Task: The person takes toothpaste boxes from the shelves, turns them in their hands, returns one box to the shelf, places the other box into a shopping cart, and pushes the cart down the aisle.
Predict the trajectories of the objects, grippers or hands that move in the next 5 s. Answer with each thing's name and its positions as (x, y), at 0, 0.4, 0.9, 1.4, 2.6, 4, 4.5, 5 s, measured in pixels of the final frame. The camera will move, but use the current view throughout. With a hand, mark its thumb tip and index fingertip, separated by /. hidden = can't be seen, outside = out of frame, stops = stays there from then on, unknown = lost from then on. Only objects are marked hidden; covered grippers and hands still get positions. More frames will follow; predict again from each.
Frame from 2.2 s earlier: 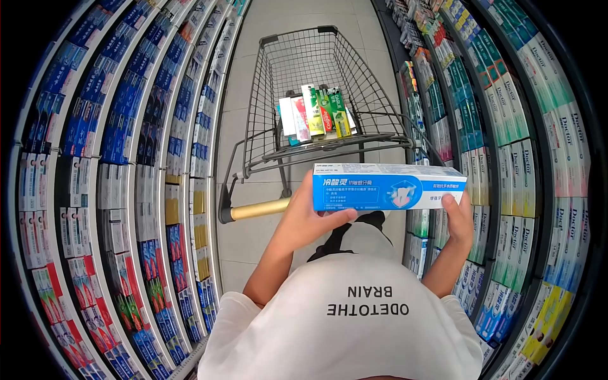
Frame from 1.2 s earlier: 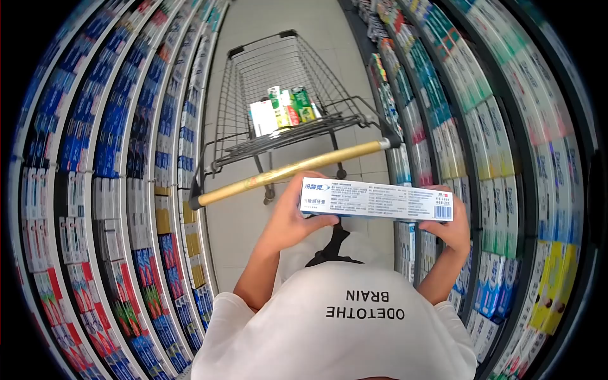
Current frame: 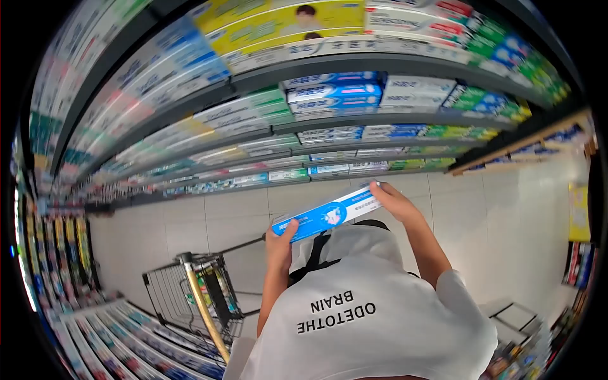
blue and white toothpaste box: (328, 214) (314, 239) (345, 272) (394, 240) (468, 199) (484, 192) (487, 198) (494, 213)
white and silver toothpaste box: (418, 85) (418, 85) (418, 85) (418, 85) (418, 85) (423, 85) (444, 122) (470, 189)
left hand: (294, 223)/(289, 217) (306, 260)/(283, 239) (328, 287)/(314, 265) (359, 242)/(360, 235) (421, 187)/(425, 189) (404, 91)/(396, 64) (425, 129)/(427, 111) (467, 177)/(460, 171)
right hand: (372, 183)/(361, 198) (354, 210)/(344, 217) (387, 264)/(370, 268) (438, 234)/(427, 236) (479, 195)/(472, 199) (497, 191)/(487, 196) (499, 196)/(491, 204) (508, 208)/(499, 211)

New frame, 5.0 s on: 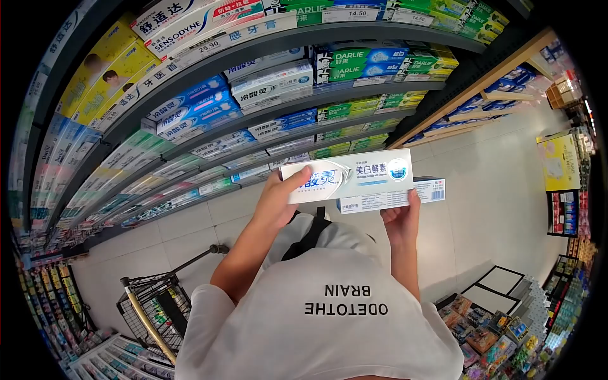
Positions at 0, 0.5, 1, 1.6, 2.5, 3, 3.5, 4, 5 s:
blue and white toothpaste box: (392, 199) (442, 202) (445, 205) (444, 204) (411, 194) (411, 194) (412, 194) (417, 195) (422, 188)
white and silver toothpaste box: (347, 176) (367, 195) (369, 200) (373, 200) (387, 219) (391, 220) stops
left hand: (306, 168)/(311, 160) (330, 180)/(326, 173) (328, 186)/(327, 178) (341, 195)/(333, 183) (352, 228)/(351, 198) (357, 228)/(357, 199) (364, 232)/(364, 203) (365, 233)/(366, 199) (355, 228)/(358, 197)
right hand: (414, 189)/(401, 195) (426, 201)/(411, 204) (431, 205)/(414, 208) (429, 202)/(413, 207) (434, 207)/(417, 195) (430, 207)/(416, 195) (431, 205)/(416, 194) (438, 208)/(422, 194) (444, 205)/(430, 190)

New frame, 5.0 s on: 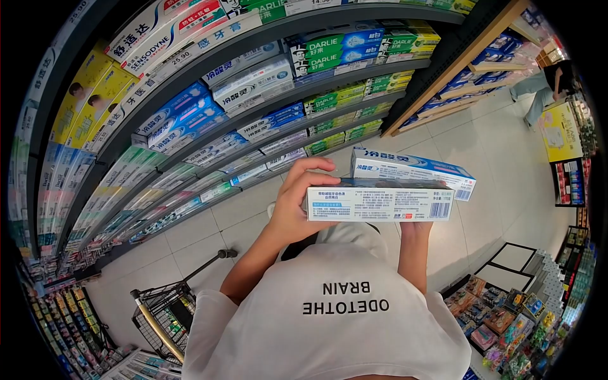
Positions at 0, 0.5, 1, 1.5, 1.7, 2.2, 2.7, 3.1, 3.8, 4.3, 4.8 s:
blue and white toothpaste box: (413, 168) (449, 182) (444, 182) (445, 182) (445, 182) (447, 183) (456, 188) (410, 167) (404, 168) (400, 168) (398, 171)
white and silver toothpaste box: (380, 202) (365, 180) (369, 173) (369, 174) (370, 176) (370, 176) (375, 184) (382, 196) (384, 198) (380, 201) (378, 205)
left hand: (341, 216)/(337, 182) (321, 171)/(322, 159) (320, 160)/(330, 155) (321, 162)/(330, 157) (320, 162)/(330, 156) (321, 164)/(330, 160) (344, 206)/(334, 168) (348, 218)/(341, 178) (352, 217)/(348, 181) (350, 223)/(343, 185) (348, 225)/(340, 190)
right hand: (439, 182)/(422, 169) (427, 182)/(412, 175) (431, 182)/(408, 177) (429, 182)/(408, 178) (429, 181)/(408, 181) (429, 182)/(412, 180) (433, 190)/(417, 173) (428, 188)/(416, 174) unknown

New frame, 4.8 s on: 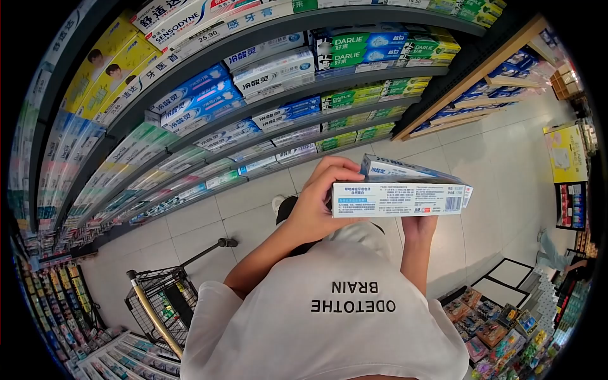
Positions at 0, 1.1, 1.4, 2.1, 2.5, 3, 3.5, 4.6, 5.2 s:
blue and white toothpaste box: (413, 171) (413, 167) (412, 166) (408, 166) (407, 166) (408, 167) (411, 166) (388, 151) (354, 132)
white and silver toothpaste box: (397, 199) (397, 195) (398, 194) (396, 192) (395, 192) (395, 192) (395, 192) (369, 173) (319, 169)
left hand: (366, 218)/(362, 181) (364, 213)/(362, 176) (366, 213)/(363, 174) (365, 212)/(362, 173) (363, 213)/(361, 174) (364, 213)/(359, 174) (365, 212)/(360, 173) (340, 200)/(328, 164) (296, 200)/(271, 168)

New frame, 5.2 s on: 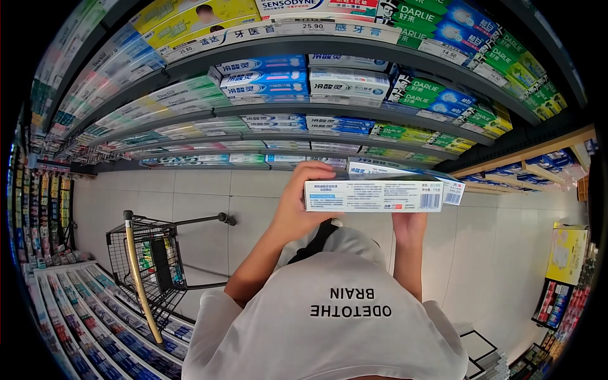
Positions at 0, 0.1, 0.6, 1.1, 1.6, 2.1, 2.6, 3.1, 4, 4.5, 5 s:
blue and white toothpaste box: (404, 172) (404, 171) (426, 192) (403, 202) (406, 212) (404, 217) (400, 225) (357, 207) (206, 180) (139, 196) (170, 253)
white and silver toothpaste box: (373, 196) (372, 196) (368, 176) (338, 86) (348, 70) (352, 73) (352, 73) (351, 70) hidden hidden hidden
left hand: (341, 215)/(333, 178) (339, 214)/(332, 177) (339, 186)/(331, 156) (311, 93)/(301, 78) (320, 69)/(318, 59) (332, 76)/(309, 64) (328, 73)/(304, 69) (329, 230)/(320, 200) (141, 305)/(136, 286) (121, 310)/(116, 307) (113, 319)/(113, 320)
right hand: (423, 190)/(415, 176) (423, 191)/(415, 175) (417, 186)/(405, 191) (434, 209)/(421, 215) (440, 225)/(427, 229) (439, 228)/(426, 234) (435, 232)/(422, 235) (368, 196)/(365, 206) (148, 289)/(154, 284) (97, 277)/(106, 277) (126, 284)/(130, 281)

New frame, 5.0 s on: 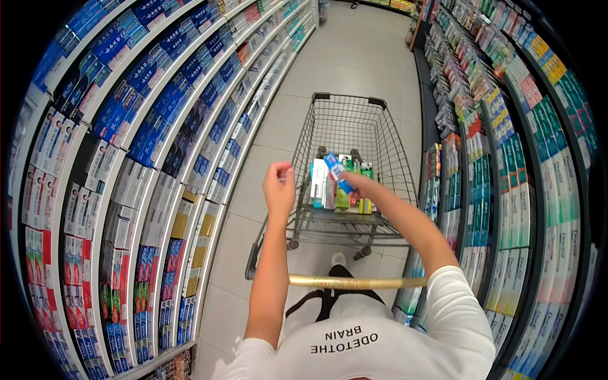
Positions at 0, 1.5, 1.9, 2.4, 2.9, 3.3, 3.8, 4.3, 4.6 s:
blue and white toothpaste box: (338, 174) (312, 169) stops
wire shopping cart with yellow handle: (344, 176) (344, 176) (346, 171) (344, 165) (347, 146) (352, 128) (355, 109) (360, 92) (364, 83)
left hand: (291, 167)/(289, 164) (355, 204)/(348, 202) (357, 236)/(346, 234) (337, 219)/(337, 220) (341, 184)/(338, 183) (343, 143)/(342, 141) (343, 105)/(343, 105) (344, 73)/(343, 73) (348, 62)/(347, 62)
right hand: (339, 177)/(342, 184) (376, 208)/(381, 204) (382, 223)/(387, 220) (372, 221)/(377, 218) (376, 187)/(378, 185) (374, 149)/(375, 148) (372, 115)/(372, 116) (368, 84)/(367, 86) (370, 73)/(367, 74)

